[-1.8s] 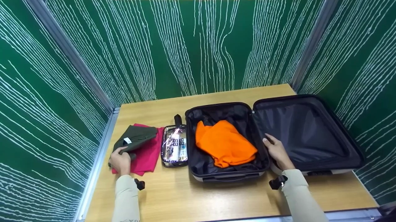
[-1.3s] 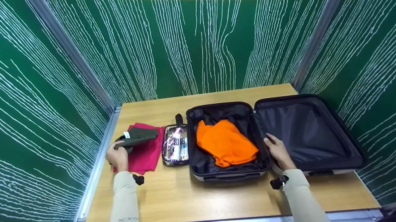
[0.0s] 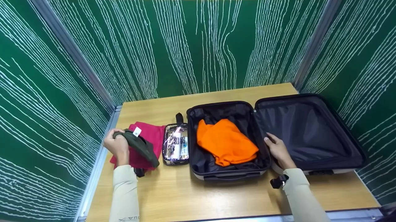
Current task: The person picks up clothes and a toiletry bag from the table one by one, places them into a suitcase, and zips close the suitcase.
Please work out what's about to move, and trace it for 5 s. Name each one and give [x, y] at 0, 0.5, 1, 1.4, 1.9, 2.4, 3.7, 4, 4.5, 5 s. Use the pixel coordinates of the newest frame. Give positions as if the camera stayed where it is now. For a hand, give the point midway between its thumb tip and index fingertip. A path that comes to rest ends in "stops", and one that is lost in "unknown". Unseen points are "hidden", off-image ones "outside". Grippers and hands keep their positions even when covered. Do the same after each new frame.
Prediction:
dark green folded shirt: [138, 147] [141, 148] [143, 147] [142, 145] [143, 142] [143, 140] [152, 131] [156, 127] [161, 122] [168, 119]
left hand: [128, 132] [131, 133] [132, 131] [133, 129] [133, 127] [135, 125] [146, 114] [148, 111] [155, 105] [161, 101]

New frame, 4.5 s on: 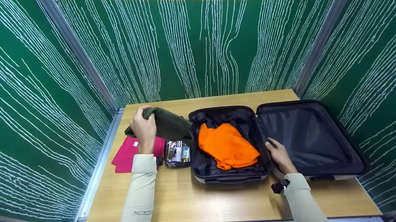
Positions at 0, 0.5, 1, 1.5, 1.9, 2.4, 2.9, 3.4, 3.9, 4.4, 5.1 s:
dark green folded shirt: [165, 125] [171, 122] [180, 119] [190, 118] [200, 117] [211, 117] [221, 117] [232, 119] [241, 126] [245, 131] [231, 139]
left hand: [159, 108] [165, 104] [175, 102] [186, 102] [195, 102] [206, 103] [216, 103] [228, 106] [238, 113] [240, 119] [225, 126]

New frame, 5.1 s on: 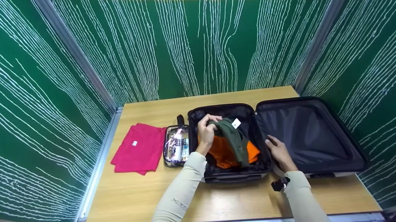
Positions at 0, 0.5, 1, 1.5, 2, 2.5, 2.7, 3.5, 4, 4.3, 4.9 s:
dark green folded shirt: [231, 137] [225, 144] [225, 143] [222, 147] [221, 147] stops
left hand: [225, 124] [216, 122] [217, 122] [214, 132] [213, 140] [215, 147] [213, 148] [215, 145] [196, 131] [169, 140] [164, 152]

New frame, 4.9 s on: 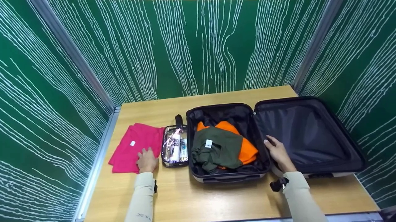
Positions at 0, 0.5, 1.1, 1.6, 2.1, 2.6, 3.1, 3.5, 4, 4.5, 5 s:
left hand: [162, 152] [160, 154] [155, 154] [152, 154] [153, 153] [156, 152] [154, 151] stops

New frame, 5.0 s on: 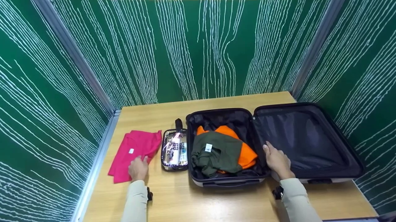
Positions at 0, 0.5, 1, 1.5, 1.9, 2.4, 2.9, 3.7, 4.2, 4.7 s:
pink folded shirt: [135, 154] [135, 153] [135, 153] [134, 150] [137, 145] [139, 141] [138, 140] [140, 137] [141, 136] [143, 135]
left hand: [152, 155] [152, 154] [149, 150] [146, 145] [144, 142] [143, 138] [142, 135] [140, 131] [141, 130] [142, 128]

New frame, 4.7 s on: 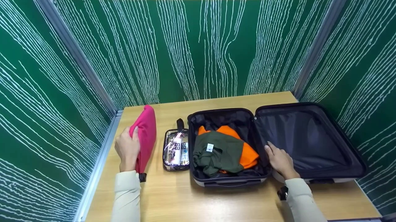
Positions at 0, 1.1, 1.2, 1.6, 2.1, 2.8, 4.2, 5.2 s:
pink folded shirt: [145, 134] [146, 129] [146, 129] [147, 127] [148, 126] [152, 124] [161, 120] [166, 118]
left hand: [144, 128] [146, 123] [146, 123] [146, 122] [147, 120] [151, 117] [160, 116] [165, 114]

